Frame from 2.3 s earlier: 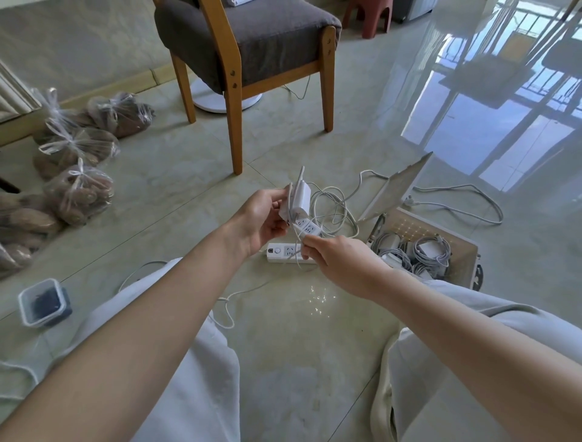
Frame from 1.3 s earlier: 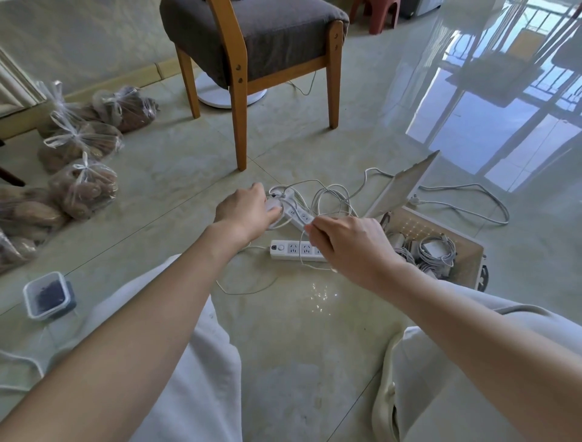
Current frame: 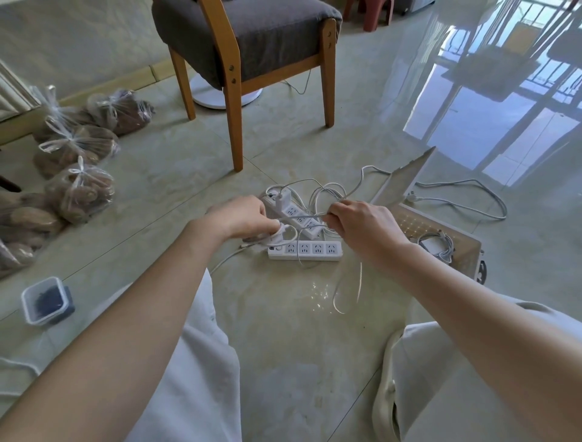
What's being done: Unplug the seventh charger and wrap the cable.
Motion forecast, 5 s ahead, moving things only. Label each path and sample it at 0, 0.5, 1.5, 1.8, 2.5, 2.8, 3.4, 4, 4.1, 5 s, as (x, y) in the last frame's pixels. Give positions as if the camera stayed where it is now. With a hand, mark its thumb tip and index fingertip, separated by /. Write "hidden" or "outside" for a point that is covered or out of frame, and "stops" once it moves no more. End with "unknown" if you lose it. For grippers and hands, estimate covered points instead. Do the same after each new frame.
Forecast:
white charger with coiled cable: (271, 233) (280, 189) (288, 250) (275, 238) (279, 193) (294, 189) (301, 247) (288, 244) (287, 240) (272, 200)
left hand: (277, 223)/(260, 231) (279, 173)/(271, 190) (295, 242)/(296, 250) (278, 226)/(266, 233) (275, 182)/(276, 193) (284, 181)/(299, 193) (312, 236)/(311, 246) (298, 234)/(290, 231) (293, 234)/(288, 226) (265, 194)/(268, 170)
right hand: (324, 209)/(332, 217) (292, 243)/(287, 243) (324, 237)/(337, 237) (316, 222)/(329, 228) (299, 260)/(299, 262) (308, 242)/(303, 248) (324, 240)/(325, 245) (328, 238)/(323, 232) (324, 240)/(321, 230) (325, 225)/(319, 235)

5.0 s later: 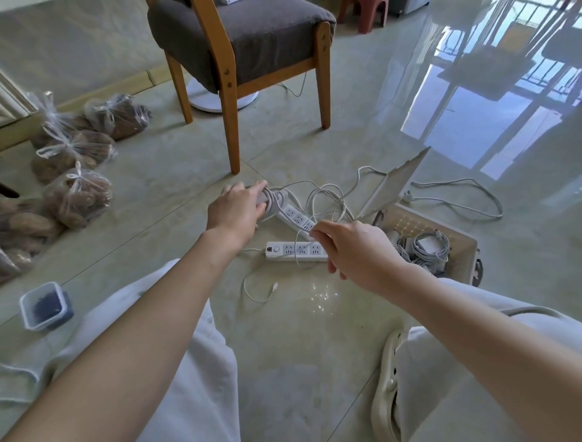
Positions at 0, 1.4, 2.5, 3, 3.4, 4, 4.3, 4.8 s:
white charger with coiled cable: (266, 202) (282, 214) (304, 193) (294, 235) (286, 206) (295, 194) (288, 199) (307, 235)
left hand: (261, 196)/(263, 173) (281, 208)/(285, 185) (294, 178)/(314, 193) (300, 223)/(297, 220) (283, 192)/(272, 194) (286, 195)/(309, 198) (277, 201)/(297, 205) (314, 226)/(313, 230)
right hand: (319, 226)/(314, 236) (342, 237)/(342, 230) (320, 234)/(316, 248) (332, 221)/(330, 233) (305, 235)/(306, 237) (304, 240)/(296, 248) (323, 240)/(310, 248) (345, 230)/(334, 235)

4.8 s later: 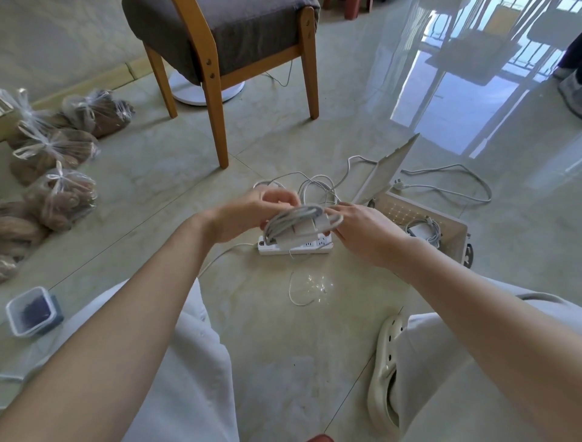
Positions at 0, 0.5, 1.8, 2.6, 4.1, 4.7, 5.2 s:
white charger with coiled cable: (296, 227) (273, 198) (289, 237) (282, 197) (300, 215) (296, 210) (276, 211)
left hand: (302, 217)/(302, 222) (275, 187)/(263, 188) (292, 224)/(285, 230) (275, 184)/(278, 196) (289, 181)/(297, 206) (311, 202)/(291, 202) (287, 198)/(276, 201)
right hand: (335, 221)/(324, 226) (310, 220)/(307, 222) (326, 214)/(327, 221) (293, 240)/(276, 236) (313, 208)/(320, 225) (305, 220)/(310, 239) (326, 231)/(323, 229)

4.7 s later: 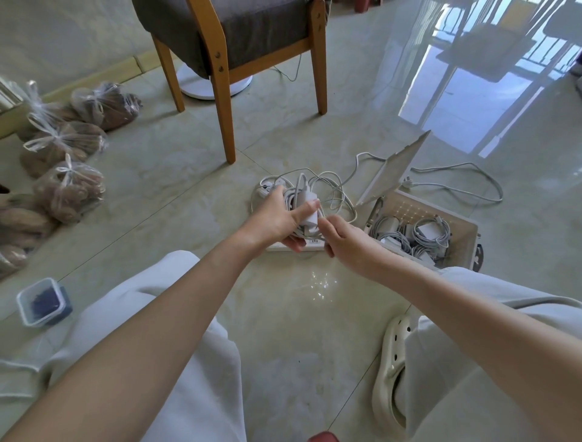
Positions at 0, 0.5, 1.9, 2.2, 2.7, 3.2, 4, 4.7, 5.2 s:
white charger with coiled cable: (306, 207) (285, 207) (310, 211) (312, 240) (313, 256) (296, 275) (306, 291) (320, 304) (304, 301)
left hand: (321, 199)/(301, 198) (297, 194)/(285, 197) (311, 187)/(321, 207) (315, 217)/(317, 234) (318, 235)/(319, 254) (296, 254)/(300, 271) (308, 275)/(308, 279) (322, 286)/(322, 297) (301, 280)/(310, 294)
right hand: (315, 217)/(319, 236) (336, 229)/(333, 226) (333, 224)/(320, 221) (329, 237)/(317, 237) (325, 251)/(325, 251) (329, 243)/(327, 250) (344, 300)/(322, 305) (348, 293)/(334, 300) (326, 298)/(323, 297)

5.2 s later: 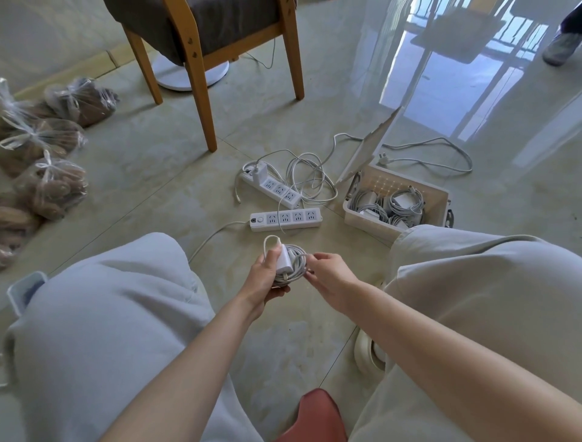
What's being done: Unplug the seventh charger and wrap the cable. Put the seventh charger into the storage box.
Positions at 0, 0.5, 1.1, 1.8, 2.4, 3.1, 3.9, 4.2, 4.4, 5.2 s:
white charger with coiled cable: (286, 262) (295, 256) (288, 215) (283, 220) (267, 199) (281, 216) (306, 222) (296, 210) (297, 189) (361, 187)
left hand: (281, 241)/(291, 255) (289, 240)/(292, 245) (278, 196)/(284, 209) (272, 192)/(275, 209) (259, 176)/(280, 198) (281, 186)/(280, 207) (316, 200)/(304, 205) (302, 185)/(286, 195) (291, 160)/(282, 175) (339, 180)/(338, 179)
right hand: (305, 257)/(304, 259) (312, 240)/(301, 255) (306, 204)/(295, 210) (292, 214)/(293, 208) (282, 192)/(287, 191) (289, 194)/(284, 196) (327, 192)/(313, 197) (296, 182)/(290, 205) (294, 157)/(291, 181) (353, 183)/(363, 192)

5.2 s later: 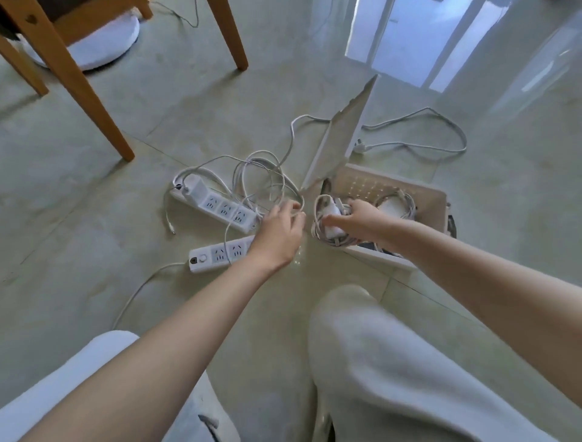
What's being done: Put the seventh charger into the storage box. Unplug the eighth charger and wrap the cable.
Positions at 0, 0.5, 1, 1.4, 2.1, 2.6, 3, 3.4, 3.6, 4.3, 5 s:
white charger with coiled cable: (333, 220) (356, 190) (352, 194) (348, 190) (349, 192) (349, 192) (349, 192) (349, 192) (349, 192) (349, 192) hidden
white charger with loose cable: (195, 190) (195, 190) (195, 190) (195, 190) (195, 190) (195, 190) (194, 211) (195, 211) (194, 211) (209, 199) (218, 187)
white power strip with looped cord: (216, 205) (216, 205) (216, 205) (216, 205) (209, 203) (219, 222) (228, 222) (231, 221) (232, 221) (219, 225) (189, 230)
left hand: (300, 214)/(298, 207) (318, 230)/(324, 217) (319, 232)/(324, 220) (308, 243)/(315, 228) (182, 222)/(178, 205) (187, 223)/(192, 202) (186, 218)/(188, 209) (187, 224)/(188, 211) (187, 227)/(189, 212) (191, 224)/(188, 207) (217, 193)/(214, 177)
right hand: (320, 218)/(336, 227) (360, 189)/(364, 176) (353, 203)/(355, 190) (351, 202)/(343, 199) (224, 217)/(220, 201) (244, 225)/(225, 210) (172, 224)/(184, 206) (176, 225)/(186, 207) (177, 225)/(187, 204) (188, 205)/(206, 186) (184, 152)/(214, 187)

